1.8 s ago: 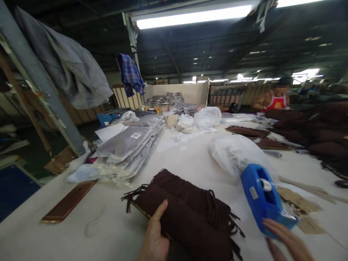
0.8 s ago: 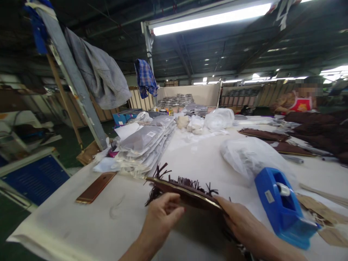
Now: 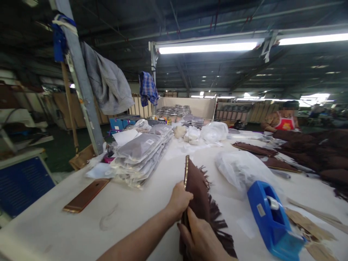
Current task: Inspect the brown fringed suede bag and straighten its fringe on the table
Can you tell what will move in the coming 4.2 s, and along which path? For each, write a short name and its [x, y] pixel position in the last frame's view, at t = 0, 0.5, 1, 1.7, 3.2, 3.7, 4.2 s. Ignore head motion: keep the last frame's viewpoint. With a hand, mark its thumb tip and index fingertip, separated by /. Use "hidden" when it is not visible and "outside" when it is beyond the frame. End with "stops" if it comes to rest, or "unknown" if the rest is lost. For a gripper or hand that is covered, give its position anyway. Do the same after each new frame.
brown fringed suede bag: [198, 199] [199, 206] [204, 200] [199, 174] [184, 228] [186, 225] [182, 228]
left hand: [196, 197]/[196, 188] [177, 195]/[186, 196] [169, 182]/[170, 183] [168, 158]/[167, 159] [208, 257]/[215, 248] [200, 247]/[209, 240] outside/[213, 256]
right hand: [188, 224]/[183, 209] [228, 204]/[234, 207] [238, 193]/[243, 197] [230, 170]/[232, 173] [249, 237]/[240, 229] unknown

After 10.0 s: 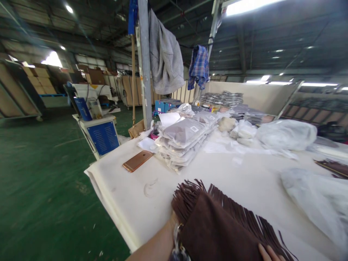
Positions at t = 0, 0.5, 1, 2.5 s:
brown fringed suede bag: hidden [235, 244] [237, 244] [245, 216]

